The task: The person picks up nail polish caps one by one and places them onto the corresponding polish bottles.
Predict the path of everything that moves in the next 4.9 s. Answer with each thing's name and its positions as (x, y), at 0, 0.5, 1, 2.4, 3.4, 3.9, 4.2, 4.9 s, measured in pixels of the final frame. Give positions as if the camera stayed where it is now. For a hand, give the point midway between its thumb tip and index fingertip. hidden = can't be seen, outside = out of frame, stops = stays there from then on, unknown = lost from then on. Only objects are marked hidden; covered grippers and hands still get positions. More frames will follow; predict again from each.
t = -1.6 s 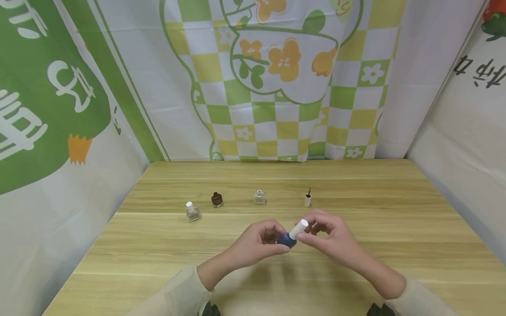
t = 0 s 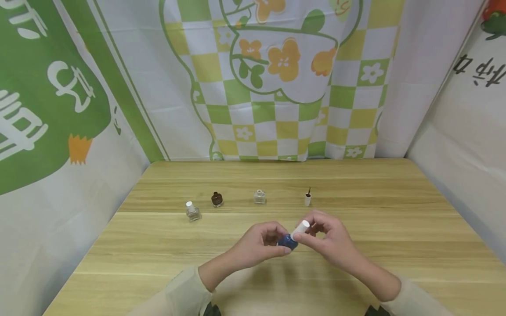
blue nail polish bottle: (289, 241) (288, 242) (282, 237) (210, 207) (168, 197) (174, 200) (176, 202) (180, 206)
white cap with dark blue brush: (300, 229) (299, 230) (291, 225) (206, 194) (163, 185) (171, 189) (174, 192) (175, 198)
left hand: (283, 244) (283, 244) (277, 239) (208, 208) (168, 196) (173, 199) (173, 201) (178, 207)
right hand: (289, 232) (289, 231) (299, 222) (324, 202) (310, 219) stops

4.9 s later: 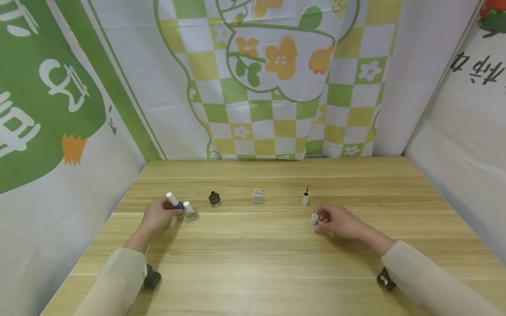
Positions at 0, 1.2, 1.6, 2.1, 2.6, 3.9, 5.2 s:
white cap with clear brush: (314, 219) (314, 220) (316, 217) (319, 214) (326, 210) stops
left hand: (175, 207) (167, 203) (158, 186) (196, 184) (231, 188) (252, 192) (253, 197)
right hand: (306, 221) (304, 219) (305, 219) (308, 216) (314, 212) stops

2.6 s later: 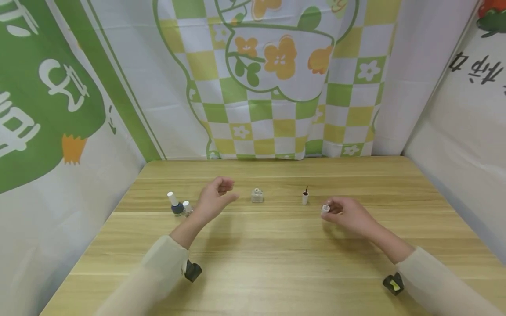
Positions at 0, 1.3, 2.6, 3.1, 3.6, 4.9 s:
clear nail polish bottle: (257, 197) (258, 197) (258, 197) (265, 204) (272, 215) (281, 236)
white cap with clear brush: (325, 210) (325, 214) (326, 213) (328, 209) (323, 210) (310, 225)
left hand: (230, 188) (251, 191) (252, 197) (259, 204) (267, 216) (278, 236)
right hand: (314, 211) (314, 216) (315, 214) (315, 211) (311, 211) (300, 226)

